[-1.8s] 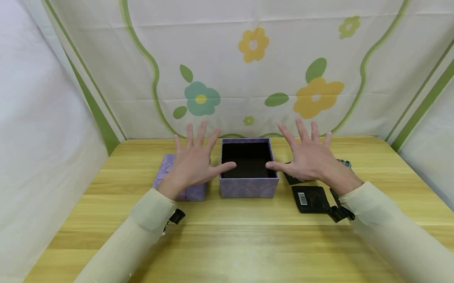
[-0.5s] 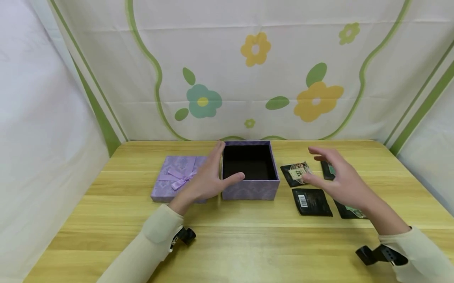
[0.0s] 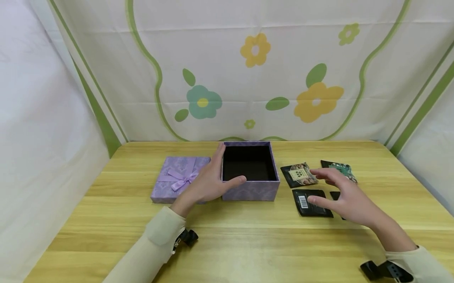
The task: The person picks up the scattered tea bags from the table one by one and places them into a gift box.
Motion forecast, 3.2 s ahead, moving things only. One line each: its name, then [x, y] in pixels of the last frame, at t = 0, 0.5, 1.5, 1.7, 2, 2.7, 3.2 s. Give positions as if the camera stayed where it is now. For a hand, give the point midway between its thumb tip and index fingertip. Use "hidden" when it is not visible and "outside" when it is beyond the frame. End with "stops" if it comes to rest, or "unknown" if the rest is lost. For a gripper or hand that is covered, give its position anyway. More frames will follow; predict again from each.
black tea bag with barcode: [311, 203] [311, 203] [311, 203] [311, 202] [311, 203] [312, 200] [311, 188]
right hand: [311, 185] [311, 191] [313, 204] [312, 204] [312, 205] [315, 203] [314, 191]

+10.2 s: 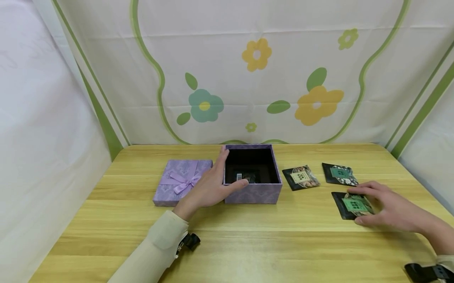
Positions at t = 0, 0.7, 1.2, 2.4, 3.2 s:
tea bag with light green label: [354, 206] [354, 205] [352, 201] [327, 171] [300, 156]
right hand: [352, 205] [354, 207] [355, 204] [323, 172] [301, 158]

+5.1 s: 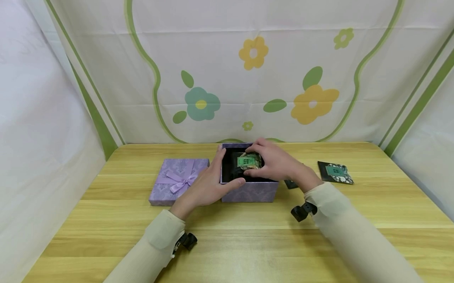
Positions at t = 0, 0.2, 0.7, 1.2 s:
tea bag with light green label: [247, 162] [245, 165] [245, 169] [246, 171]

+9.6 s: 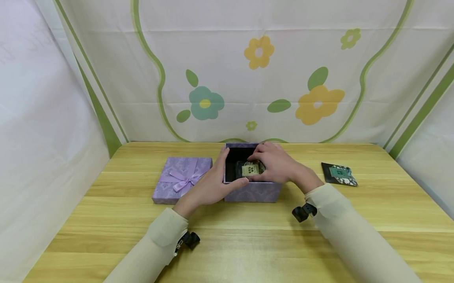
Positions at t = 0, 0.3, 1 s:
right hand: [249, 171] [249, 172] [257, 161]

